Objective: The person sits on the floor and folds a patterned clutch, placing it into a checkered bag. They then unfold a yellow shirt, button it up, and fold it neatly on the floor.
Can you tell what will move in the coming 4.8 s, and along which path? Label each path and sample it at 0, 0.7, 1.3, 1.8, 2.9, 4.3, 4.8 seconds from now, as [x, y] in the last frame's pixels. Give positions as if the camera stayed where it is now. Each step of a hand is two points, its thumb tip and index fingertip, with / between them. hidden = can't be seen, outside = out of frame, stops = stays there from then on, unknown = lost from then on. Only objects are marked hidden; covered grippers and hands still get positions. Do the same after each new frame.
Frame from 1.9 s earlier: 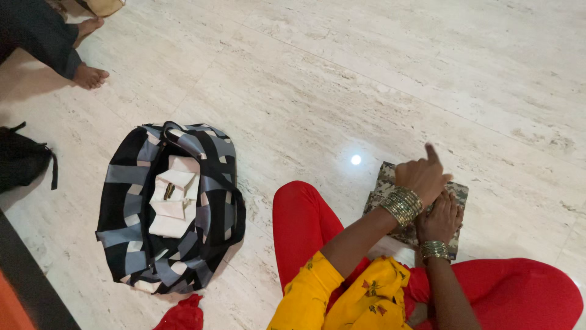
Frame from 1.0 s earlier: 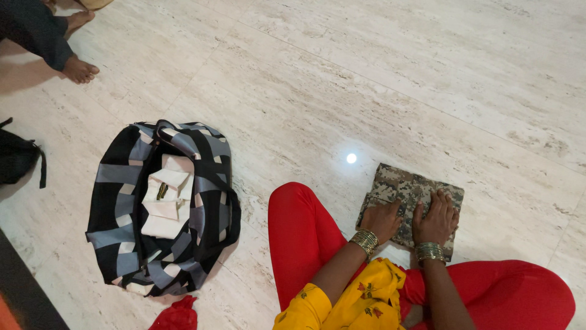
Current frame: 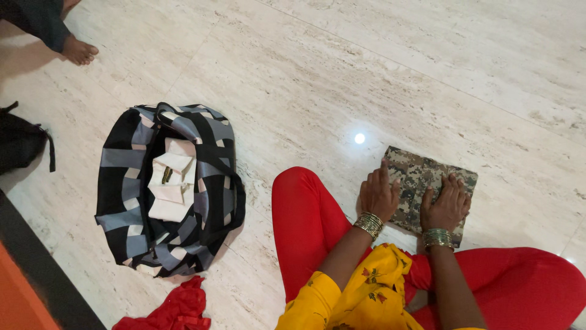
left hand: [399, 181]/[382, 159] [417, 203]/[410, 176] [412, 205]/[407, 183] [400, 211]/[402, 192] [387, 182]/[397, 177] [401, 211]/[367, 174] [402, 210]/[369, 176]
right hand: [430, 188]/[444, 177] [431, 188]/[445, 178] [453, 198]/[474, 196] [441, 203]/[466, 217] [372, 184]/[387, 176] [451, 209]/[451, 207] [452, 208]/[452, 209]

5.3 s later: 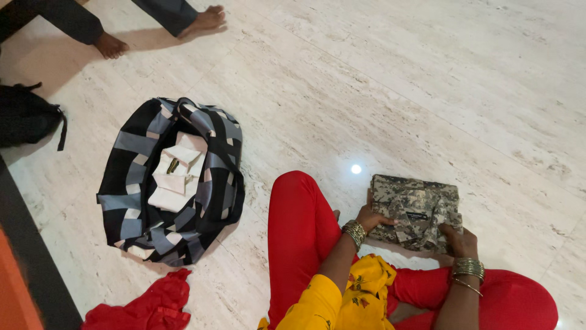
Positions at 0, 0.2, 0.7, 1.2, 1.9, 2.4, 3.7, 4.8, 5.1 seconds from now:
folded camouflage cloth: [414, 213] [414, 213] [414, 213] [395, 205] [194, 181] [122, 165] [178, 181] stops
left hand: [396, 222]/[372, 192] [396, 222]/[378, 192] [397, 223]/[368, 193] [380, 225]/[370, 201] [185, 222]/[188, 216] [119, 191]/[121, 182] [166, 196]/[176, 208] [397, 280]/[393, 274] [380, 282]/[378, 270]
right hand: [441, 225]/[443, 231] [442, 223]/[446, 230] [442, 223]/[447, 226] [433, 218]/[432, 218] [284, 187]/[285, 169] [211, 195]/[214, 187] [228, 201]/[233, 196] [516, 290]/[530, 294] [562, 308]/[571, 317]

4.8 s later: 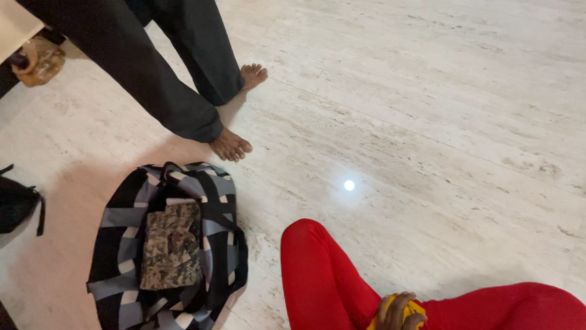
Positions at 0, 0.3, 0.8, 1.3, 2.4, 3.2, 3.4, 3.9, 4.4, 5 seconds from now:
pale yellow button-up shirt: hidden hidden hidden [564, 279] [383, 201] [391, 211] [391, 210] [391, 210] [393, 211] [399, 208]
left hand: [425, 316]/[420, 309] [408, 322]/[404, 308] [407, 303]/[403, 284] [454, 310]/[434, 258] [382, 227]/[373, 230] [396, 277]/[375, 276] [404, 291]/[391, 283] [403, 288]/[385, 281] [417, 289]/[398, 293] [371, 208]/[363, 197]
right hand: [543, 307]/[557, 308] outside outside [535, 232]/[537, 224] [470, 230]/[473, 225] [457, 238]/[490, 232] [456, 238]/[486, 231] [455, 239]/[486, 231] [458, 240]/[487, 231] [474, 237]/[475, 229]

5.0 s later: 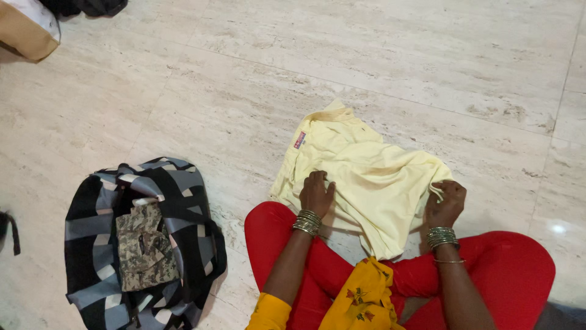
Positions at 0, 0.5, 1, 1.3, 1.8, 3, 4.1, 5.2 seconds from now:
pale yellow button-up shirt: [363, 179] [348, 177] [376, 181] [375, 177] [379, 173] [396, 199] [398, 173] [390, 173]
left hand: [334, 183]/[326, 174] [352, 210]/[339, 210] [350, 204]/[339, 216] [301, 168]/[292, 160] [310, 167]/[307, 163] [319, 173]/[316, 172] [280, 121]/[274, 118] [355, 250]/[348, 244]
right hand: [438, 195]/[438, 187] [409, 196]/[437, 180] [473, 211]/[474, 196] [438, 185]/[438, 172] [331, 129]/[328, 121] [461, 162]/[466, 161] [522, 138]/[518, 140] [385, 215]/[387, 208]

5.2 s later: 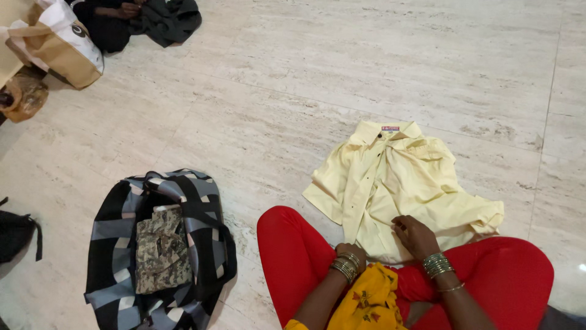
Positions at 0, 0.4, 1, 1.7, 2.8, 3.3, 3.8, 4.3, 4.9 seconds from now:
left hand: [364, 264]/[357, 258] [386, 287]/[389, 280] [384, 264]/[382, 262] [363, 191]/[357, 183] [380, 158]/[377, 157] [377, 167]/[375, 169] [379, 164]/[376, 169] [381, 169]/[379, 174] [383, 167]/[386, 171]
right hand: [394, 228]/[396, 222] [394, 240]/[396, 235] [389, 232]/[392, 226] [441, 157]/[451, 141] [392, 162]/[404, 165] [393, 160]/[406, 169] [400, 143]/[401, 147] [385, 172]/[395, 168] [403, 167]/[405, 170]

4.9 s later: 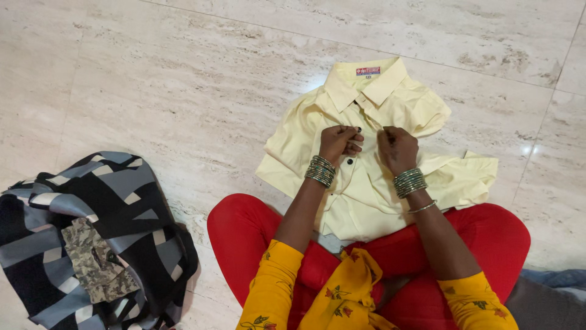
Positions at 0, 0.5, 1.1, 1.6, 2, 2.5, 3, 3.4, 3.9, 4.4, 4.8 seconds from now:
pale yellow button-up shirt: [368, 156] [371, 168] [371, 173] [372, 172] [370, 171] [370, 169] [364, 164] stops
left hand: [355, 128]/[359, 133] [362, 159]/[366, 164] [364, 166]/[363, 175] [362, 170]/[364, 173] [364, 173]/[364, 176] [366, 162]/[365, 166] [347, 117]/[347, 117] [334, 107]/[334, 108] [337, 103]/[336, 101] [325, 149]/[326, 136] [331, 176]/[330, 176]
right hand: [380, 131]/[383, 132] [377, 172]/[380, 164] [375, 178]/[375, 170] [371, 178]/[374, 171] [368, 181]/[371, 171] [380, 169]/[376, 159] [384, 173]/[394, 168] [388, 175]/[408, 153] [444, 182]/[440, 184] [369, 200]/[380, 202] [382, 199]/[383, 191]

